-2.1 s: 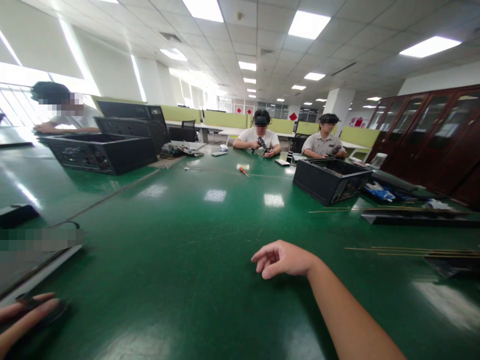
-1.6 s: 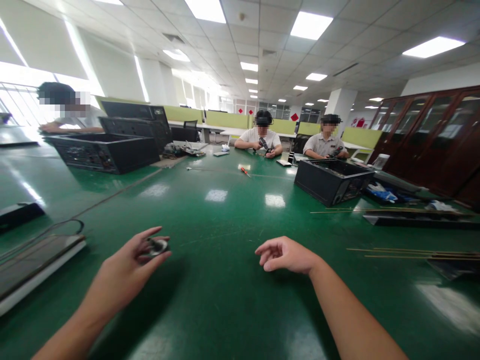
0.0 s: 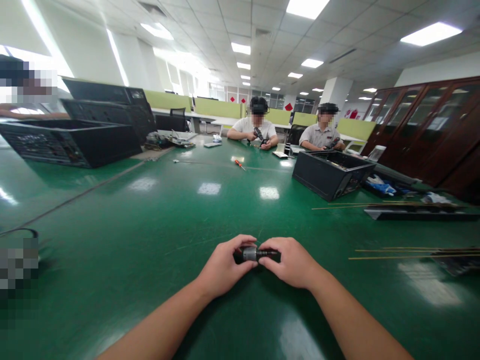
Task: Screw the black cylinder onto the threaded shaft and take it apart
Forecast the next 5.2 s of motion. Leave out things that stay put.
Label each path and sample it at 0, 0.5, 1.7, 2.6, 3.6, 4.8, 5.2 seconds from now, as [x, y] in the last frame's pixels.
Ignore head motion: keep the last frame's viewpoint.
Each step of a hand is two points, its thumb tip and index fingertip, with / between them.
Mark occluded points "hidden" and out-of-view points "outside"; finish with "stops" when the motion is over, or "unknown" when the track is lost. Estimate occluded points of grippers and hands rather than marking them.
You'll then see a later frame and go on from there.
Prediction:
dark cylinder with threaded shaft: [253, 254] [252, 256] [251, 253] [250, 250] [250, 247] stops
left hand: [254, 264]/[257, 242] [253, 264]/[256, 250] [251, 261]/[254, 248] [252, 258]/[254, 245] [250, 255]/[251, 239] [249, 251]/[248, 237] [248, 250]/[248, 235]
right hand: [262, 261]/[257, 254] [260, 259]/[257, 258] [262, 257]/[258, 256] [263, 255]/[259, 251] [264, 253]/[260, 250] [268, 249]/[264, 247] [269, 249]/[265, 248]

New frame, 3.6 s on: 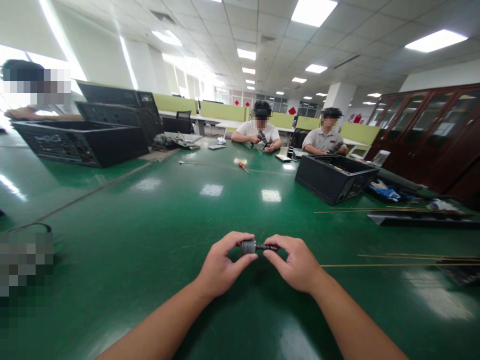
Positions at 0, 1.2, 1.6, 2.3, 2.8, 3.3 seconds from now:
right hand: [266, 254]/[263, 251] [270, 250]/[267, 248] [271, 250]/[268, 249] [273, 250]/[269, 248] [274, 249]/[271, 247] [275, 247]/[273, 246]

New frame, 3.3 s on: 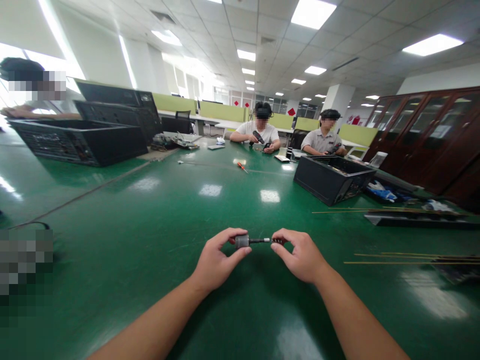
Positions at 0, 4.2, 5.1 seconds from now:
dark cylinder with threaded shaft: [248, 241] [160, 234] [250, 249]
left hand: [248, 247]/[246, 234] [191, 235]/[178, 218] [251, 256]/[254, 245]
right hand: [273, 246]/[271, 245] [264, 238]/[259, 229] [262, 260]/[258, 246]

